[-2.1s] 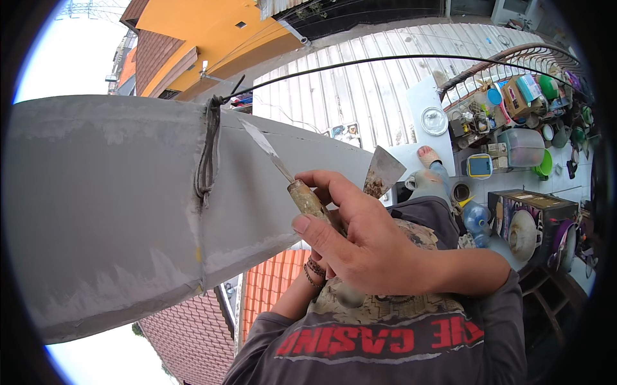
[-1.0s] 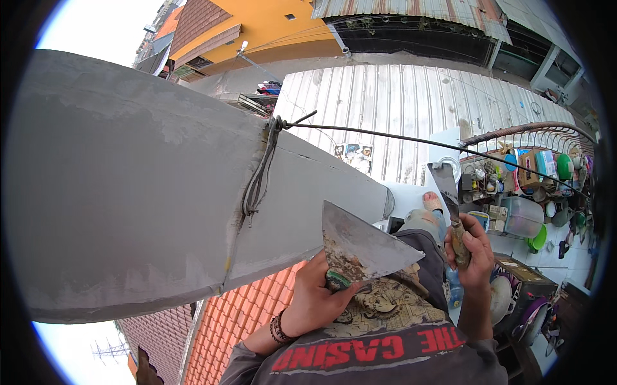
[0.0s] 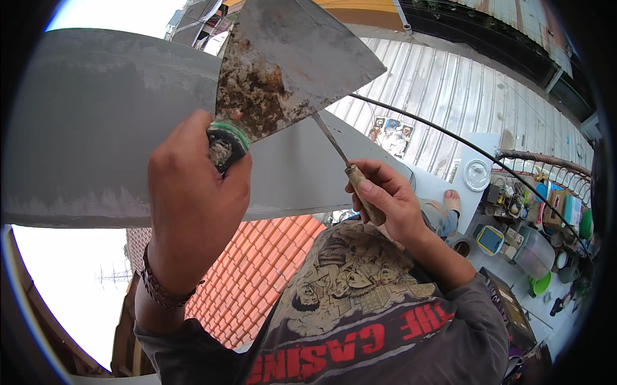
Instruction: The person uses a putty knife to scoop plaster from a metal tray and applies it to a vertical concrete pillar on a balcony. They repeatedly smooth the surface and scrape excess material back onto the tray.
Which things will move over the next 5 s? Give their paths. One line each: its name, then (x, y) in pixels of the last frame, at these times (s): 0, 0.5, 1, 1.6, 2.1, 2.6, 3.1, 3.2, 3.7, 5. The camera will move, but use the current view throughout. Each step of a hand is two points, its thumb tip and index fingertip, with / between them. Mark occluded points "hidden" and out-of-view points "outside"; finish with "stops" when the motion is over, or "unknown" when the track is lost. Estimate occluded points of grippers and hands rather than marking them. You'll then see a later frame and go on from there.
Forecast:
narrow putty knife with wooden handle: (349, 167) (354, 159) (335, 165) (294, 147) (275, 147) (248, 153) (289, 147) (280, 145) (253, 155) (268, 151)
wide rusty scraper with green handle: (258, 94) (285, 98) (219, 105) (226, 88) (224, 81) (233, 78) (235, 71) (235, 70) (240, 68) (244, 59)
left hand: (238, 152)/(219, 151) (229, 132)/(221, 127) (220, 130)/(198, 95) (234, 110)/(211, 74) (232, 111)/(210, 78) (232, 112)/(210, 77) (236, 114)/(211, 82) (233, 115)/(209, 84) (231, 112)/(214, 80) (229, 111)/(217, 82)
right hand: (364, 182)/(347, 163) (368, 172)/(353, 159) (347, 187)/(336, 162) (285, 178)/(302, 144) (263, 178)/(284, 143) (235, 193)/(253, 162) (274, 178)/(290, 154) (264, 172)/(280, 150) (242, 186)/(255, 163) (257, 178)/(272, 157)

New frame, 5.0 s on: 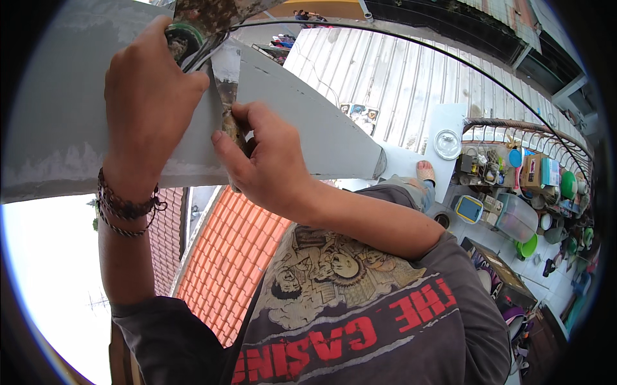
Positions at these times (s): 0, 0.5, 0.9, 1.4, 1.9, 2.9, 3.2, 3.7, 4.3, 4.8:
narrow putty knife with wooden handle: (228, 108) (231, 107) (239, 122) (217, 113) (240, 127) (254, 161) (363, 133) (407, 109) (348, 95) (355, 85)
wide rusty scraper with green handle: (204, 17) (205, 17) (213, 10) (222, 13) (215, 12) (223, 23) (289, 58) (378, 193) (388, 169) (393, 134)
left hand: (189, 67)/(179, 42) (190, 68)/(180, 38) (187, 70)/(181, 37) (194, 74)/(188, 42) (187, 73)/(182, 35) (188, 77)/(180, 46) (220, 124)/(216, 93) (355, 209)/(354, 196) (385, 190)/(379, 181) (396, 150)/(392, 148)
right hand: (219, 136)/(233, 115) (221, 137)/(235, 118) (229, 150)/(245, 130) (200, 147)/(221, 123) (227, 154)/(245, 135) (252, 183)/(265, 159) (376, 140)/(365, 137) (401, 112)/(397, 122) (340, 101)/(340, 109) (346, 92)/(342, 95)

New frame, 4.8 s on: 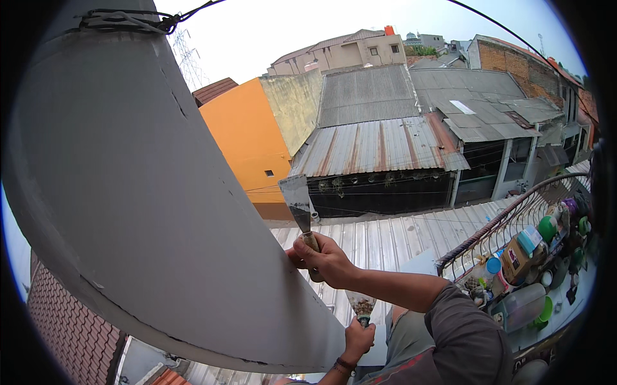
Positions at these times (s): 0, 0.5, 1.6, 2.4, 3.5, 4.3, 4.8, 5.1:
narrow putty knife with wooden handle: (307, 231) (300, 229) (447, 258) (432, 285) (431, 287) (431, 292) (424, 299) (420, 302)
wide rusty scraper with green handle: (362, 307) (357, 308) (366, 308) (409, 324) (409, 323) (408, 325) (409, 322) (409, 319)
left hand: (372, 324)/(366, 325) (365, 324)/(360, 320) (370, 322)/(364, 323) (408, 334)/(401, 335) (408, 334)/(401, 336) (407, 335)/(401, 337) (407, 332)/(400, 333) (409, 330)/(401, 331)
right hand: (295, 241)/(289, 252) (296, 240)/(286, 249) (444, 264)/(448, 260) (434, 291)/(432, 286) (434, 295)/(431, 289) (431, 301)/(433, 297) (426, 305)/(425, 300) (426, 310)/(423, 303)

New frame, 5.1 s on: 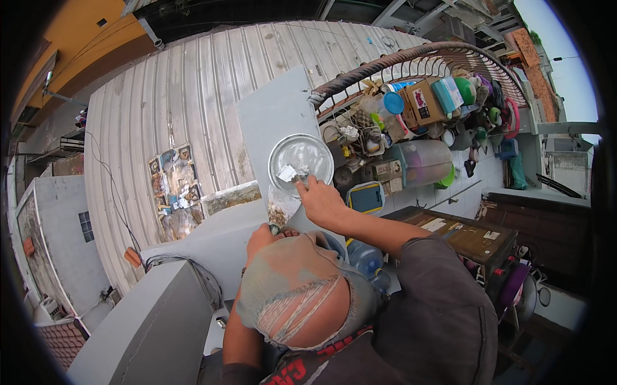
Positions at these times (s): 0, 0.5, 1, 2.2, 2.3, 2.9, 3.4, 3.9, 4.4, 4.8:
narrow putty knife with wooden handle: (296, 180) (306, 182) (328, 171) (330, 177) (317, 175) (312, 173) (320, 159) (337, 166) (336, 161) (312, 186)
left hand: (286, 236)/(271, 236) (286, 224)/(273, 224) (281, 236)/(271, 236) (281, 238)/(275, 239) (282, 235)/(276, 236) (281, 236)/(275, 236) (273, 237)/(272, 236) stops
right hand: (310, 197)/(302, 180) (312, 193)/(312, 179) (336, 179)/(337, 173) (334, 187)/(334, 175) (330, 192)/(325, 178) (331, 179)/(315, 175) (340, 170)/(327, 162) (349, 177)/(345, 163) (347, 158)/(343, 160) (327, 202)/(317, 188)

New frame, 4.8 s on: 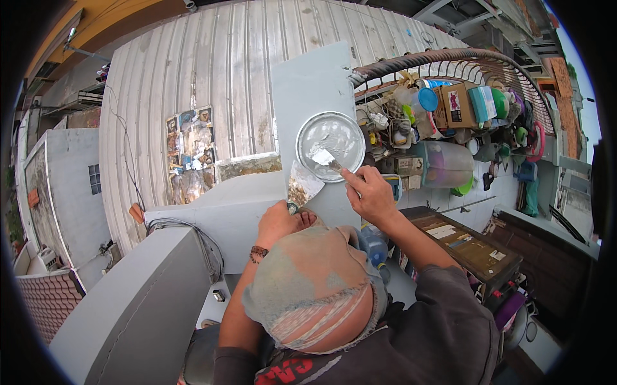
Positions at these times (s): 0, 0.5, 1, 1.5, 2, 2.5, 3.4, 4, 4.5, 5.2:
narrow putty knife with wooden handle: (338, 168) (348, 168) (366, 172) (378, 160) (389, 158) (389, 149) (386, 157) (401, 154) (370, 158) (349, 180)
wide rusty scraper with green handle: (300, 191) (301, 191) (300, 186) (315, 178) (319, 183) (317, 166) (313, 172) (307, 182) (280, 164) (279, 168)
left hand: (287, 214)/(286, 213) (290, 213)/(289, 212) (292, 214)/(280, 211) (294, 199)/(285, 191) (290, 203)/(284, 194) (294, 195)/(285, 183) (283, 195)/(276, 185) (276, 204)/(272, 191) (264, 188)/(257, 177) (267, 195)/(261, 189)
right hand: (351, 188)/(344, 171) (361, 184)/(358, 168) (376, 182)/(368, 174) (387, 157)/(381, 159) (398, 159)/(394, 154) (398, 158)/(390, 151) (395, 142)/(392, 159) (410, 135)/(418, 148) (378, 154)/(372, 174) (358, 183)/(354, 194)

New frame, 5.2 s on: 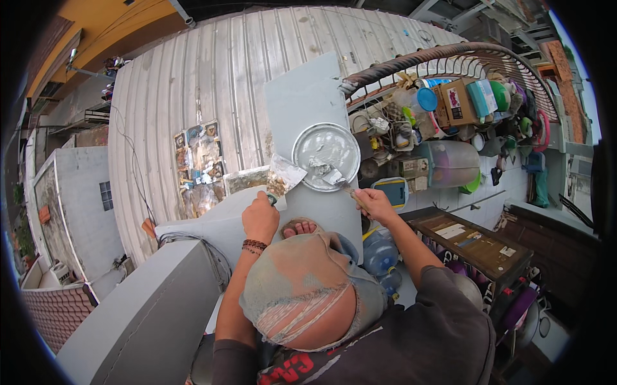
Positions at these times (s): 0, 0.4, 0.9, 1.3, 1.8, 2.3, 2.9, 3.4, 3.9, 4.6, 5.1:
narrow putty knife with wooden handle: (348, 188) (341, 178) (356, 177) (370, 168) (367, 160) (373, 159) (346, 139) (324, 145) (349, 156) (333, 158) (339, 180)
wide rusty scraper with green handle: (280, 181) (281, 182) (286, 184) (309, 174) (310, 170) (298, 175) (284, 195) stops
left hand: (270, 207)/(263, 202) (268, 205)/(263, 199) (274, 209)/(266, 201) (291, 196)/(284, 186) (289, 192)/(284, 184) (271, 196)/(268, 187) (265, 216)/(261, 209) stops
right hand: (357, 190)/(354, 201) (348, 179)/(351, 189) (363, 178)/(360, 182) (376, 171)/(380, 163) (369, 173)/(377, 159) (376, 167)/(379, 158) (354, 137)/(361, 137) (329, 138)/(336, 132) (359, 154)/(362, 151) (343, 152)/(345, 148) (346, 182)/(348, 178)

